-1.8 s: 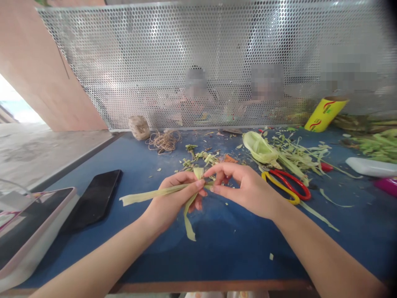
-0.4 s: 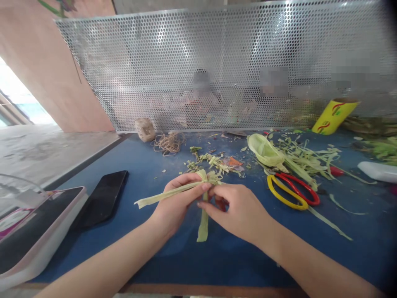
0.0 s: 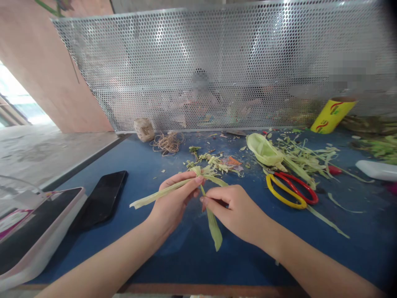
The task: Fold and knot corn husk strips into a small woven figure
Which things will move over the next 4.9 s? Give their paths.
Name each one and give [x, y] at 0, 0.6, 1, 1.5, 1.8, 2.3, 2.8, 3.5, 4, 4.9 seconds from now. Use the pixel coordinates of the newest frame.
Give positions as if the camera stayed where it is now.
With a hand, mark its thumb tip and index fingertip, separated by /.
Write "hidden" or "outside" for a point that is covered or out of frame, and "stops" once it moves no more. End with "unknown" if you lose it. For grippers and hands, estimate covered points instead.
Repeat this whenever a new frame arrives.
pale green corn husk strips: [199, 177] [208, 180] [209, 182] [207, 181] [208, 184] [215, 180] [215, 179] [213, 183] [214, 179] [200, 176]
left hand: [204, 179]/[199, 177] [206, 179]/[210, 182] [206, 181]/[208, 185] [209, 182]/[205, 184] [208, 185]/[195, 196] [207, 183]/[209, 187] [226, 204]/[215, 180] [226, 211]/[213, 180] [206, 193]/[212, 174] [205, 181]/[205, 176]
right hand: [205, 200]/[214, 218] [215, 176]/[218, 187] [214, 178]/[209, 197] [210, 188]/[197, 181] [207, 192]/[201, 192] [211, 182]/[211, 181] [209, 183]/[210, 179] [206, 188]/[209, 186] [218, 169]/[209, 175] [231, 177]/[224, 172]

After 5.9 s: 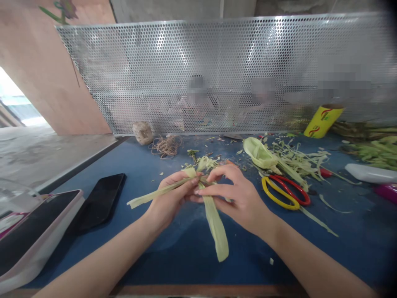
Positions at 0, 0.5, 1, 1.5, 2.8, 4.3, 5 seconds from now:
pale green corn husk strips: [197, 179] [203, 179] [205, 181] [202, 183] [204, 189] [199, 202] [197, 205]
left hand: [201, 181]/[202, 176] [208, 187]/[211, 182] [206, 187]/[207, 181] [206, 185]/[206, 180] [212, 189]/[215, 201] [223, 225]/[218, 215] [230, 234]/[219, 228]
right hand: [210, 196]/[199, 195] [212, 181]/[205, 189] [211, 177]/[207, 181] [213, 176]/[218, 170] [208, 191]/[222, 196] [215, 207]/[201, 211] [201, 201]/[192, 199]

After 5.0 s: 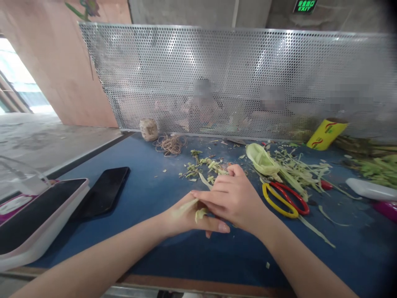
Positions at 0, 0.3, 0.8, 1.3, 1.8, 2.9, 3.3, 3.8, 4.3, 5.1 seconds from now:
pale green corn husk strips: [200, 203] [213, 193] [213, 196] [206, 197] [207, 197] [212, 192] [212, 193] [211, 191] [212, 193] [211, 186]
left hand: [230, 233]/[219, 227] [221, 198]/[223, 209] [223, 211]/[225, 211] [219, 210]/[220, 214] [214, 207]/[221, 214] [217, 215]/[220, 215] [217, 213]/[215, 214] [215, 209]/[216, 211] [212, 204]/[212, 207] [218, 206]/[212, 208]
right hand: [204, 198]/[195, 197] [217, 182]/[213, 197] [225, 183]/[210, 178] [218, 204]/[197, 199] [219, 206]/[216, 209] [221, 204]/[219, 209] [227, 202]/[220, 213] [229, 194]/[225, 206] [230, 196]/[228, 209] [219, 192]/[219, 195]

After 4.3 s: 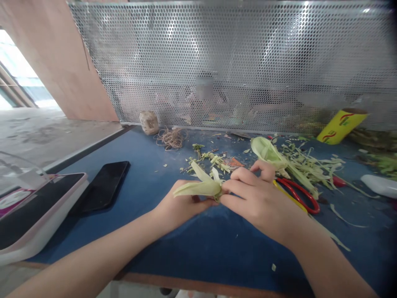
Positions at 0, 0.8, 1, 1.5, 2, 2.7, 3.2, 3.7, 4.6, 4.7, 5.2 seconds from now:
pale green corn husk strips: [214, 190] [213, 183] [212, 184] [215, 185] [216, 181] [219, 170] [218, 172] [220, 180] [223, 181] [225, 181] [235, 176]
left hand: [214, 201]/[214, 204] [220, 205]/[214, 206] [218, 206]/[216, 208] [219, 211]/[206, 180] [214, 202]/[200, 175] [218, 194]/[204, 165] [216, 189]/[202, 161] [215, 192]/[202, 153] [217, 189]/[205, 159] [216, 189]/[205, 160] [217, 189]/[207, 165]
right hand: [234, 194]/[232, 208] [222, 189]/[222, 193] [222, 194]/[222, 195] [214, 211]/[209, 169] [211, 204]/[214, 192] [212, 183]/[213, 179] [215, 179]/[210, 181] [216, 190]/[212, 182] [215, 197]/[209, 183] [215, 195]/[210, 182] [217, 184]/[217, 179]

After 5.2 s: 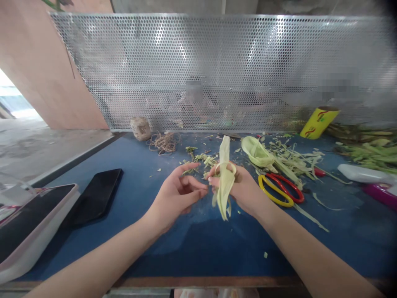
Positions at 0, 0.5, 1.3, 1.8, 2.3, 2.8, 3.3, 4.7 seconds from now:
pale green corn husk strips: [225, 175] [221, 177] [223, 181] [223, 172] [219, 175] [217, 176] [215, 177] [215, 181]
left hand: [209, 188]/[200, 167] [208, 188]/[198, 162] [207, 187]/[194, 157] [201, 183]/[193, 168] [196, 173]/[198, 172] [209, 181]/[207, 179] [209, 185]/[201, 179] [209, 188]/[209, 185]
right hand: [209, 183]/[209, 178] [206, 184]/[202, 184] [207, 193]/[202, 185] [214, 180]/[213, 176] [208, 187]/[205, 180] [207, 187]/[205, 184] [206, 191]/[205, 181] [208, 192]/[209, 184]

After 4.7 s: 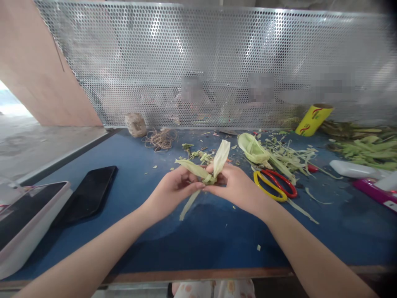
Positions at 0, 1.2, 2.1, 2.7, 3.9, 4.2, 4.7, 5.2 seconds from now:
pale green corn husk strips: [210, 177] [200, 174] [202, 183] [195, 179] [200, 175] [201, 175] [207, 174] [208, 173]
left hand: [204, 185]/[204, 181] [208, 181]/[207, 183] [211, 193]/[208, 195] [206, 186]/[200, 183] [197, 172]/[202, 162] [198, 171]/[200, 158] [206, 194]/[206, 169] [209, 199]/[208, 184]
right hand: [203, 188]/[204, 180] [206, 182]/[205, 167] [211, 169]/[214, 169] [204, 194]/[203, 183] [197, 182]/[201, 182] [198, 181]/[205, 183] [203, 178]/[208, 179] [204, 177]/[207, 177]

